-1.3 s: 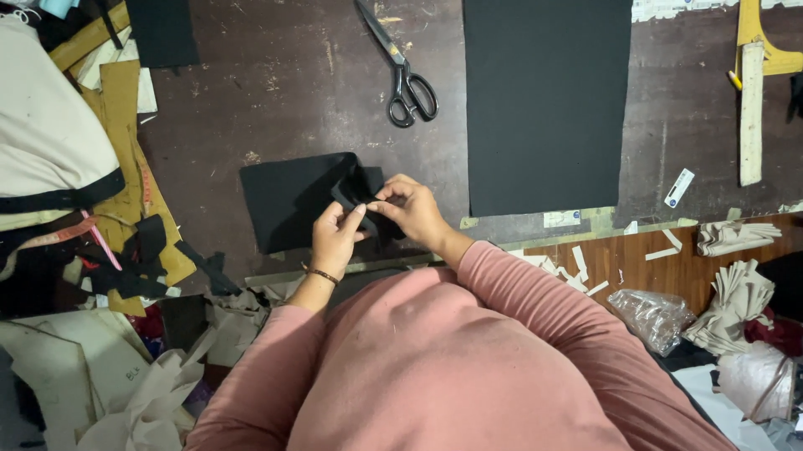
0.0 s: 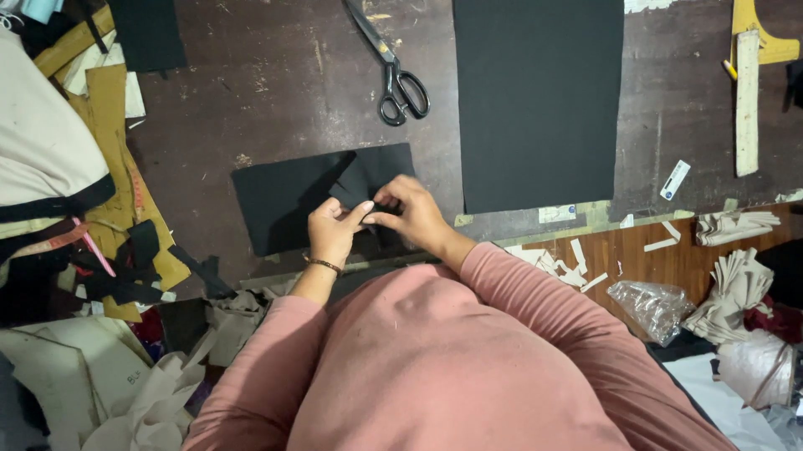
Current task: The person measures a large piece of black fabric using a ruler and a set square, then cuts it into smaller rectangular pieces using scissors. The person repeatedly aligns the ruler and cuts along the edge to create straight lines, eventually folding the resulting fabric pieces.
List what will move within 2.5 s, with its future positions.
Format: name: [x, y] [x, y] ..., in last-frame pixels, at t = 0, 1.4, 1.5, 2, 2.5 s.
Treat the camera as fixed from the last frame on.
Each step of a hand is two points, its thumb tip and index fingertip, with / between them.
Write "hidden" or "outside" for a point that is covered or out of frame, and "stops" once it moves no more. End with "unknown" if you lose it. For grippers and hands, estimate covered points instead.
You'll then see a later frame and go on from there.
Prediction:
small black rectangular fabric piece: [341, 194] [528, 171] [551, 168] [537, 170] [544, 167]
left hand: [365, 207]/[356, 204] [453, 189]/[429, 175] [473, 186]/[450, 174] [467, 181]/[459, 173] [469, 181]/[463, 179]
right hand: [369, 216]/[379, 197] [613, 170]/[614, 165] [625, 160]/[627, 156] [613, 160]/[614, 159] [621, 160]/[629, 162]

